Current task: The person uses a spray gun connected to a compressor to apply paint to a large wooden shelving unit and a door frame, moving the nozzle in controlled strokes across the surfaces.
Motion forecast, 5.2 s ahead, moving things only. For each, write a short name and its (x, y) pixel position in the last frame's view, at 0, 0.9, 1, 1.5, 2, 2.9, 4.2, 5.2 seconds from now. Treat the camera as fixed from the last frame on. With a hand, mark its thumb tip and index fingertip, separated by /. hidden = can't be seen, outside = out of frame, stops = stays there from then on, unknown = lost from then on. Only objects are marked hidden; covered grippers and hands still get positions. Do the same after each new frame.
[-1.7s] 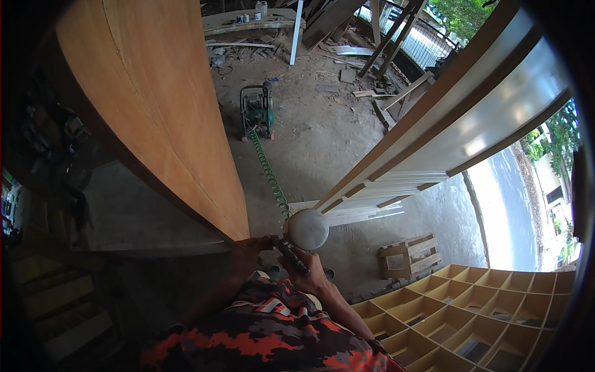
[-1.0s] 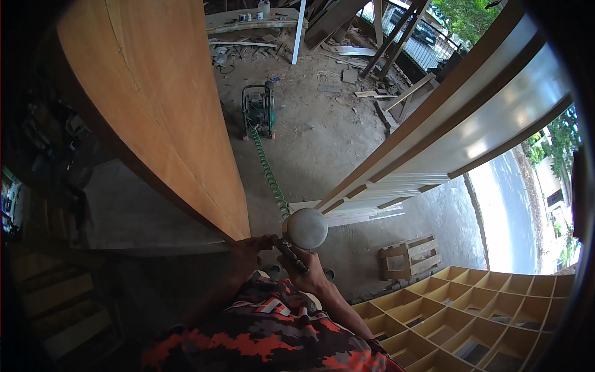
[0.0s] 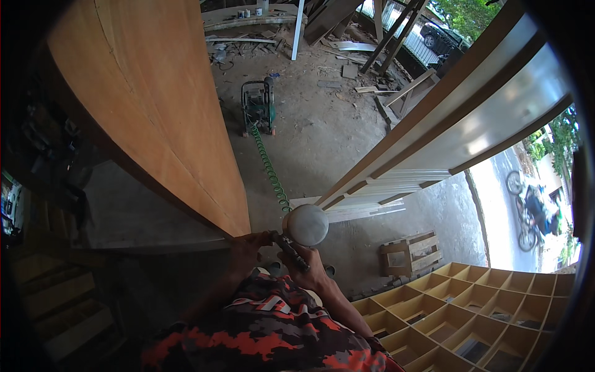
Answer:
left hand: (265, 233)/(269, 235) (266, 235)/(272, 237) (266, 235)/(271, 237) (268, 236)/(272, 237) (268, 235)/(272, 238) (262, 235)/(267, 235) (263, 231)/(267, 231) (269, 221)/(272, 220)

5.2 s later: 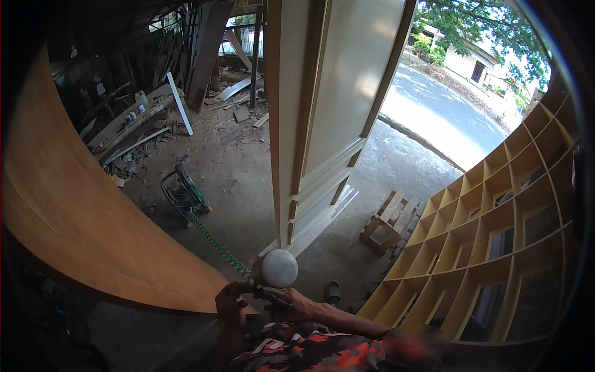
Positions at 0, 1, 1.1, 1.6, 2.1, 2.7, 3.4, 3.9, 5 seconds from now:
spray gun with metal paint cup: (272, 278) (287, 282) (290, 281) (298, 279) (303, 277) (351, 248) (373, 229) (375, 218) (379, 217)
green coiled air hose: (223, 251) (235, 253) (236, 255) (241, 255) (247, 252) (287, 228) (310, 220) (312, 220) (319, 227)
left hand: (236, 285)/(239, 283) (244, 290)/(245, 286) (242, 289)/(243, 286) (246, 291)/(246, 287) (247, 290)/(245, 287) (301, 263)/(299, 261) (329, 253)/(326, 250) (329, 243)/(328, 239) (330, 253)/(329, 252)
right hand: (270, 310)/(258, 292) (279, 307)/(270, 293) (281, 305)/(272, 288) (287, 305)/(281, 292) (292, 300)/(285, 289) (342, 266)/(338, 259) (367, 246)/(362, 237) (366, 238)/(361, 228) (371, 236)/(368, 234)

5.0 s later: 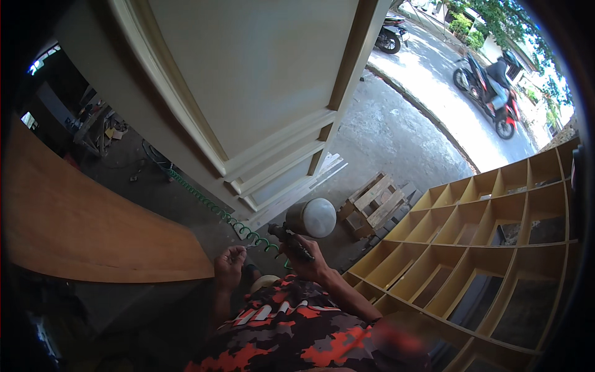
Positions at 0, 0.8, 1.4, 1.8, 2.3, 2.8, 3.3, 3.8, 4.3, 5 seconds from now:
spray gun with metal paint cup: (304, 227) (322, 224) (335, 227) (329, 227) (347, 225) (346, 224) (343, 223) (342, 222) (339, 221) (337, 222)
green coiled air hose: (232, 223) (240, 225) (227, 233) (231, 237) (222, 243) (227, 243) (225, 248) (224, 244) (228, 252) (228, 250)
left hand: (244, 253)/(244, 251) (252, 252)/(248, 240) (265, 269)/(262, 257) (266, 264)/(258, 254) (245, 266)/(245, 257) (253, 268)/(246, 263) (260, 276)/(251, 273) stops
right hand: (285, 250)/(283, 246) (300, 245)/(299, 238) (309, 249)/(307, 243) (305, 250)/(302, 246) (320, 244)/(317, 240) (321, 243)/(318, 238) (319, 242)/(316, 238) stops

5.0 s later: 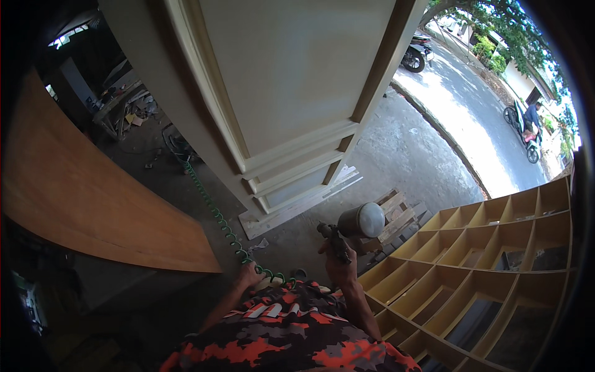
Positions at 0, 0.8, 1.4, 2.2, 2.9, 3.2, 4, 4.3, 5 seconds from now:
spray gun with metal paint cup: (350, 230) (348, 227) (339, 207) (387, 56) hidden hidden hidden hidden hidden
green coiled air hose: (236, 246) (235, 244) (237, 248) (251, 240) (260, 200) (251, 181) (252, 201) (254, 180) (260, 183)
left hand: (266, 275)/(256, 271) (268, 275)/(256, 271) (266, 274)/(256, 270) (271, 252)/(257, 250) (246, 266)/(234, 239) (242, 277)/(226, 232) (249, 270)/(233, 228) (251, 273)/(233, 227) (252, 261)/(236, 222)
right hand: (326, 246)/(324, 245) (325, 246)/(324, 246) (319, 224)/(318, 225) (353, 76)/(355, 97) unknown

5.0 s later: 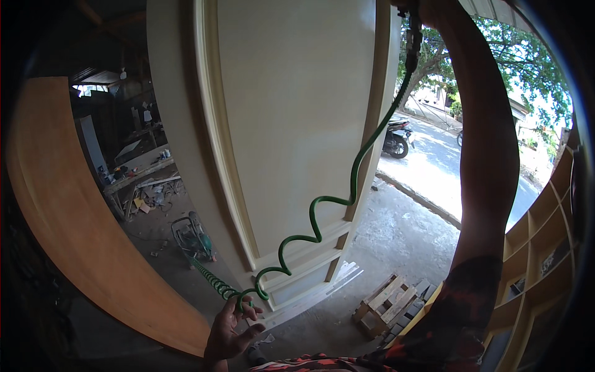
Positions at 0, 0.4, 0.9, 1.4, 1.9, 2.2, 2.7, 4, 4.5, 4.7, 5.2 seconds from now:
spray gun with metal paint cup: (412, 19) (392, 57) (361, 170) (329, 243) (322, 241) (331, 213) (319, 244) (358, 179) (336, 233) (333, 243) (340, 228)
green coiled air hose: (268, 272) (260, 300) (244, 320) (234, 332) (230, 334) (231, 331) (233, 334) (238, 324) (235, 330) (236, 330) (241, 329)
left hand: (263, 329)/(249, 301) (259, 330)/(250, 313) (249, 335)/(241, 326) (243, 342)/(236, 338) (242, 345)/(235, 340) (241, 342)/(234, 336) (243, 343)/(236, 339) (246, 339)/(241, 331) (249, 341)/(241, 337) stops
right hand: outside (366, 72)/(376, 100) (337, 197)/(337, 206) (313, 257)/(316, 261) (305, 256)/(309, 261) (307, 233)/(310, 241) (300, 259)/(307, 266) (328, 193)/(327, 201) (317, 248)/(321, 254) (317, 257)/(321, 264) (321, 244)/(323, 248)

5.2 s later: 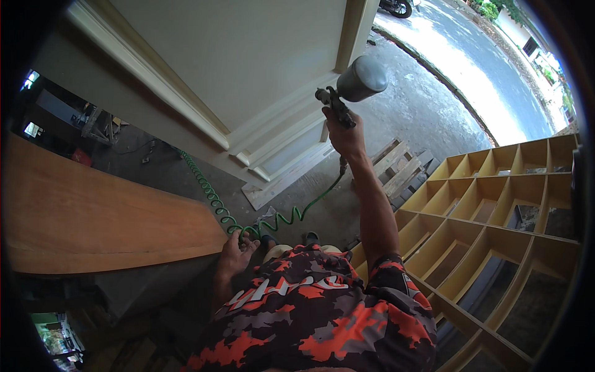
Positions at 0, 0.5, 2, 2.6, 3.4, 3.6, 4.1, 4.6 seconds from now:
spray gun with metal paint cup: (349, 89) (360, 84) (373, 98) (400, 50) (374, 96) (375, 77) outside hidden
green coiled air hose: (242, 230) (243, 226) (254, 227) (257, 218) (260, 222) (260, 223) (255, 213) (255, 195)
left hand: (257, 243)/(247, 237) (257, 240)/(249, 234) (268, 243)/(261, 236) (270, 235)/(260, 226) (282, 240)/(269, 230) (277, 238)/(265, 229) (264, 233)/(257, 222) (262, 248)/(245, 210)
right hand: (324, 111)/(327, 116) (334, 104)/(335, 105) (353, 113)/(354, 115) (371, 60)/(369, 74) (356, 107)/(357, 118) (351, 92)/(354, 106) outside/(388, 9) unknown

